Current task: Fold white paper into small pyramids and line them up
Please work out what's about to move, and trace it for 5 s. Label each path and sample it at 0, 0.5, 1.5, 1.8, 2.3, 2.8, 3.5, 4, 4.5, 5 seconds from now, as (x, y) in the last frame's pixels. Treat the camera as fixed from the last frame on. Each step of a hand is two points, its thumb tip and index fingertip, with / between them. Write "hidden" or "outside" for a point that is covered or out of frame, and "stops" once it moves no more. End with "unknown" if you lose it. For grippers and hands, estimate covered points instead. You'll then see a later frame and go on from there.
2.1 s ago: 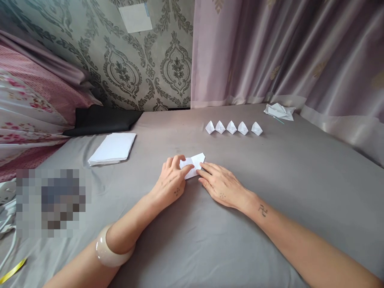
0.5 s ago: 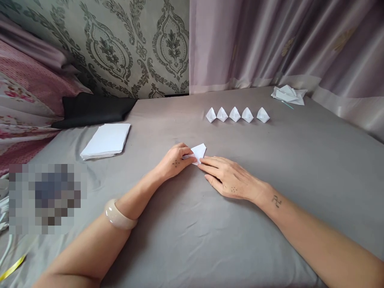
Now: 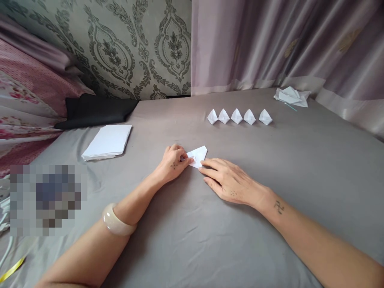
left hand: (193, 159)/(187, 162) (192, 158)/(185, 163) (208, 188)/(199, 164) (202, 181)/(198, 162) (183, 160)/(183, 154) (195, 165)/(197, 166) (194, 166)/(192, 155) (192, 165)/(189, 159) (188, 161)/(189, 158) (185, 161)/(187, 164)
right hand: (208, 178)/(199, 174) (207, 177)/(197, 174) (206, 177)/(197, 176) (206, 177)/(196, 175) (200, 186)/(196, 178) (205, 163)/(204, 168) (205, 161)/(197, 151) (204, 161)/(199, 158) (202, 157)/(199, 159) (203, 159)/(199, 162)

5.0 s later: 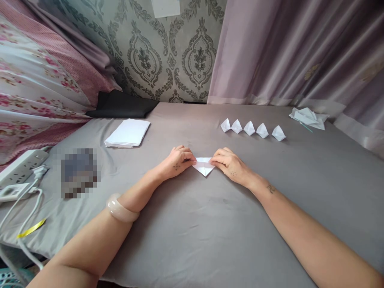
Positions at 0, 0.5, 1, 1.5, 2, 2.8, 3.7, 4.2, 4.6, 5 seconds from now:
left hand: (196, 162)/(196, 165) (193, 164)/(195, 169) (189, 177)/(192, 176) (197, 167)/(190, 174) (200, 166)/(195, 163) (200, 159)/(200, 162) (198, 162)/(194, 165) stops
right hand: (213, 162)/(208, 165) (219, 165)/(210, 168) (201, 172)/(198, 161) (215, 166)/(217, 172) (213, 166)/(208, 154) (219, 160)/(213, 165) (219, 165)/(220, 171) (218, 165)/(224, 172) stops

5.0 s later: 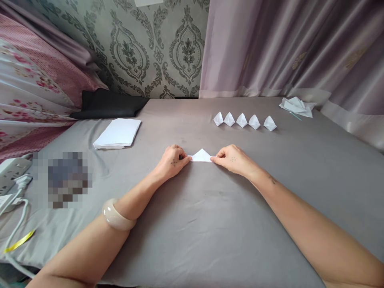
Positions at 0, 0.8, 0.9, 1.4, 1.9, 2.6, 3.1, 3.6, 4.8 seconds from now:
white folded paper piece: (201, 156) (201, 154) (202, 155) (202, 157) (203, 155) (245, 157) (242, 162) (222, 170) (224, 174)
left hand: (190, 158)/(187, 162) (195, 167)/(195, 169) (194, 168)/(196, 169) (188, 167)/(188, 173) (197, 160)/(195, 161) (239, 171)/(231, 175) (223, 166)/(220, 169) (222, 162)/(222, 162) (223, 164)/(230, 159)
right hand: (212, 159)/(220, 165) (203, 169)/(199, 167) (201, 171)/(199, 165) (218, 169)/(217, 169) (224, 159)/(220, 164) (239, 157)/(232, 160) (235, 162)/(232, 159) (228, 167)/(231, 166) (226, 165)/(220, 160)

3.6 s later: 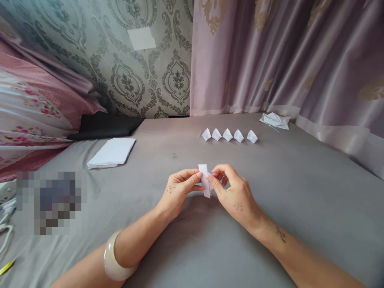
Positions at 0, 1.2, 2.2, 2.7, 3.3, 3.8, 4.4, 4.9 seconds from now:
white folded paper piece: (205, 181) (205, 184) (208, 187) (208, 190) (205, 193) (203, 195) stops
left hand: (203, 174)/(205, 174) (204, 176)/(211, 170) (206, 177)/(211, 173) (205, 176)/(209, 175) (203, 173)/(203, 174) (201, 176)/(199, 182) stops
right hand: (210, 178)/(213, 177) (207, 176)/(202, 172) (206, 174)/(204, 180) (209, 177)/(208, 184) (204, 176)/(202, 176) (205, 179)/(201, 180) (208, 186)/(198, 180) (203, 177)/(200, 181)

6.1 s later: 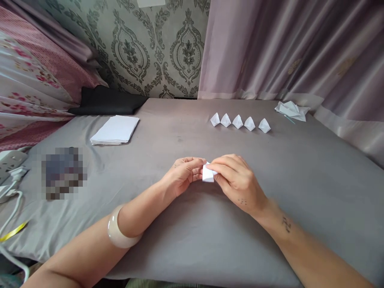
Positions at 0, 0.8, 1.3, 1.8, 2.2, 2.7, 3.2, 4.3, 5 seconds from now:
white folded paper piece: (209, 173) (215, 165) (217, 166) (219, 171) (218, 174) (216, 172) stops
left hand: (207, 160)/(205, 164) (211, 158)/(213, 159) (212, 159)/(217, 160) (215, 163)/(219, 164) (214, 161)/(218, 164) (211, 158)/(215, 161) (211, 160)/(214, 162) (213, 159)/(215, 164) (216, 162)/(212, 163)
right hand: (216, 171)/(206, 170) (222, 163)/(218, 161) (224, 164)/(220, 162) (223, 164)/(219, 164) (225, 165)/(218, 166) (228, 169)/(212, 161) (229, 170)/(216, 171) (220, 169)/(212, 159) (217, 166)/(213, 163)

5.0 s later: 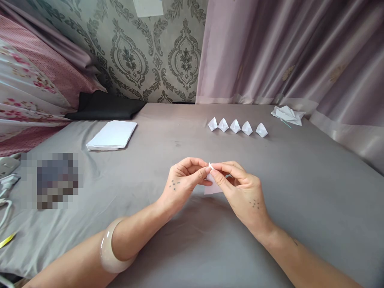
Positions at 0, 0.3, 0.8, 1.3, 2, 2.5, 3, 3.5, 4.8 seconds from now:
white folded paper piece: (212, 180) (213, 182) (212, 190) (214, 196) (213, 198) (216, 178) (215, 175) (209, 171) (204, 178)
left hand: (212, 168)/(209, 168) (213, 170)/(211, 166) (209, 169)/(206, 176) (210, 167)/(202, 177) (212, 166)/(198, 179) (211, 165)/(211, 175) (213, 174)/(214, 174) (203, 177)/(208, 176) (199, 176)/(206, 168)
right hand: (214, 172)/(210, 169) (214, 171)/(209, 171) (210, 172)/(209, 179) (210, 174)/(215, 185) (207, 174)/(217, 186) (219, 161)/(218, 172) (221, 160)/(216, 169) (207, 179)/(212, 162) (219, 182)/(213, 185)

